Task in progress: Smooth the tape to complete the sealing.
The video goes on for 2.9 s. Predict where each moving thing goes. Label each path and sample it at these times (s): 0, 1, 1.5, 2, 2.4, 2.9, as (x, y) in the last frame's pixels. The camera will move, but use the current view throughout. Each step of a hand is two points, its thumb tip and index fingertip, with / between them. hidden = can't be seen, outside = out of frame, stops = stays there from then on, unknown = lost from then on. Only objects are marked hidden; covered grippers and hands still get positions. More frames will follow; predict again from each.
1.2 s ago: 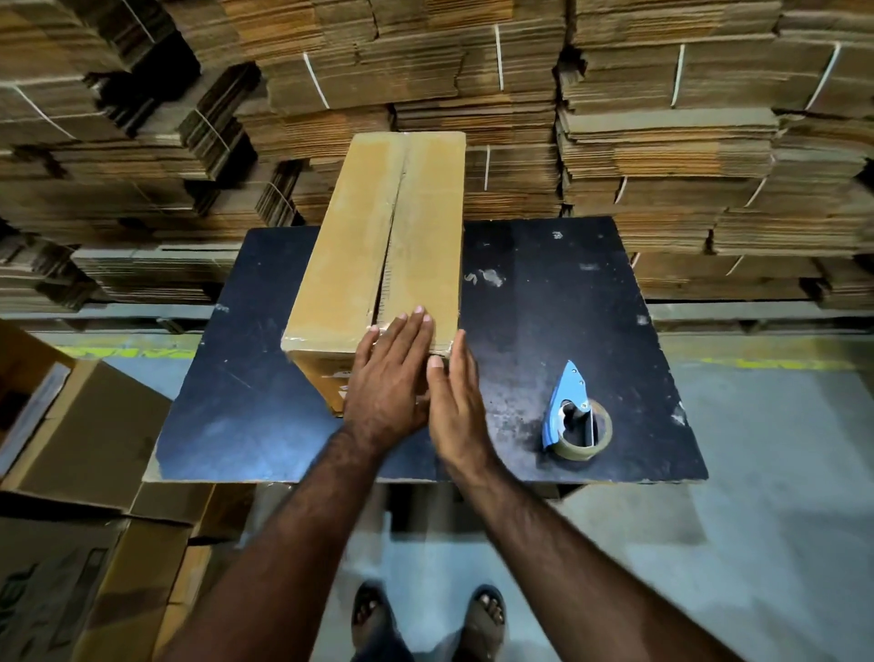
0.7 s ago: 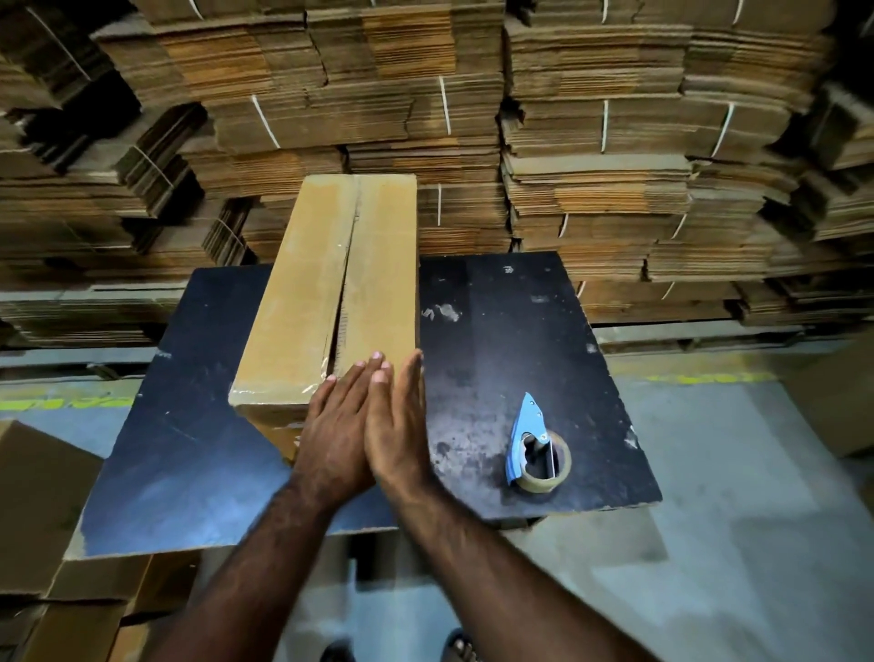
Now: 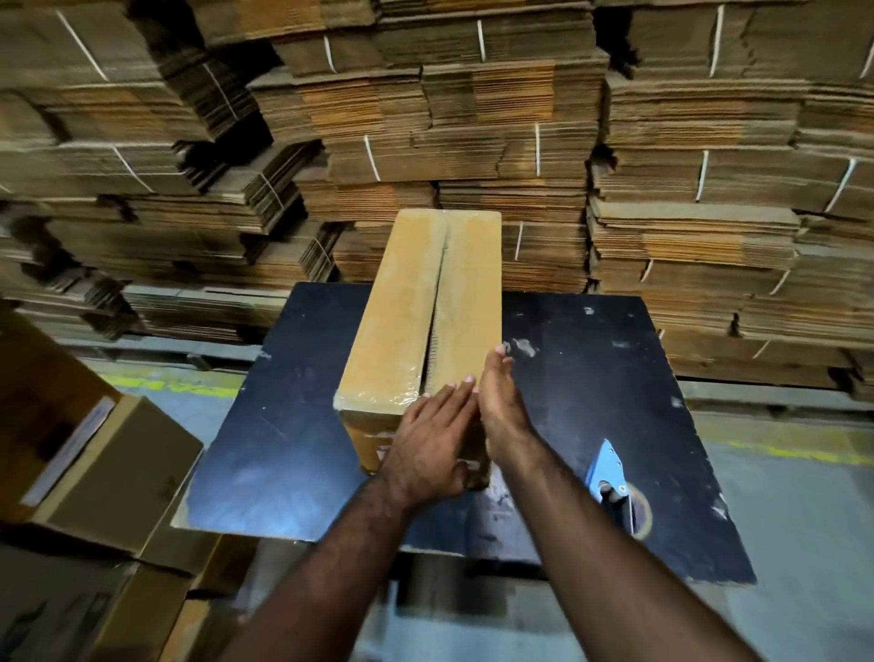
taped brown cardboard box: (427, 328) (427, 328) (427, 328) (428, 380) (444, 370) (458, 368)
left hand: (469, 467)/(476, 384) (374, 400)/(379, 358) (343, 406)/(358, 364) (355, 368)/(343, 373) (383, 349)/(367, 319) (400, 350)/(382, 319)
right hand: (497, 345)/(500, 357) (403, 397)/(432, 366) (435, 423)/(435, 378) (475, 401)/(503, 392) (484, 363)/(514, 330) (505, 356)/(539, 322)

